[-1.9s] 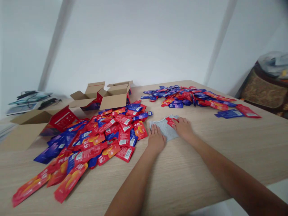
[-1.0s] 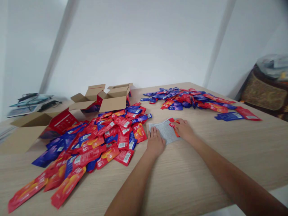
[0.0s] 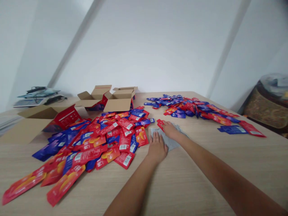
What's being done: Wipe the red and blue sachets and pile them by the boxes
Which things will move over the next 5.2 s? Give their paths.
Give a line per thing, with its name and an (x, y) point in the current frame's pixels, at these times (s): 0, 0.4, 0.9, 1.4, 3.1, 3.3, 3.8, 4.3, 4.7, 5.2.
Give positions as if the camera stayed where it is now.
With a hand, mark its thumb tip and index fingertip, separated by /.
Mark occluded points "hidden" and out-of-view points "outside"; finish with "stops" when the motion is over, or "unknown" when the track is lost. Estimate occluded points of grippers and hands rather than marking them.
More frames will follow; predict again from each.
red sachet: (162, 125) (160, 134) (159, 125) (162, 118) hidden hidden hidden hidden hidden hidden
red sachet: hidden hidden hidden hidden (168, 116) (170, 119) (168, 133) (182, 130) (169, 131) (181, 133)
right hand: (165, 128)/(161, 125) (167, 137)/(161, 132) (163, 131)/(157, 128) (163, 119)/(161, 115) (173, 117)/(174, 114) (176, 118)/(175, 115) (168, 139)/(162, 132) (175, 132)/(170, 125) (167, 139)/(162, 134) (174, 138)/(176, 131)

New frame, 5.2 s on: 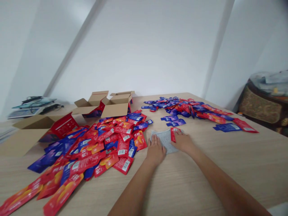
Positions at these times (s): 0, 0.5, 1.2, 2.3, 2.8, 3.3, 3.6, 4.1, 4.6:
red sachet: (175, 134) (181, 122) (164, 140) (156, 130) (156, 121) (111, 118) stops
blue sachet: (176, 123) (176, 123) (176, 123) (176, 123) (176, 123) (180, 125) (182, 126) (160, 139) (176, 134)
right hand: (172, 141)/(174, 133) (188, 126)/(187, 123) (168, 145)/(164, 140) (162, 138)/(160, 133) (157, 117)/(157, 117) unknown

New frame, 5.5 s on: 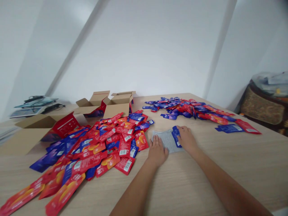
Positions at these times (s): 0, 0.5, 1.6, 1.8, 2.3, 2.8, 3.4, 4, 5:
blue sachet: (177, 136) (166, 139) (163, 129) (163, 127) (114, 143) stops
blue sachet: (169, 116) (169, 116) (169, 116) (169, 116) hidden hidden (165, 141) (170, 139) (164, 140)
right hand: (178, 135)/(176, 126) (167, 142)/(164, 136) (163, 137)/(161, 132) (162, 133)/(160, 128) unknown

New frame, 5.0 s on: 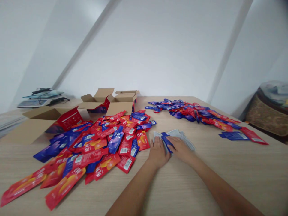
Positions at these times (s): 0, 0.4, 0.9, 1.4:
blue sachet: (167, 142) (165, 130) (166, 138) (165, 126)
right hand: (169, 144)/(165, 138) (168, 133)/(165, 130) (169, 142)/(164, 136) (166, 130)/(162, 128)

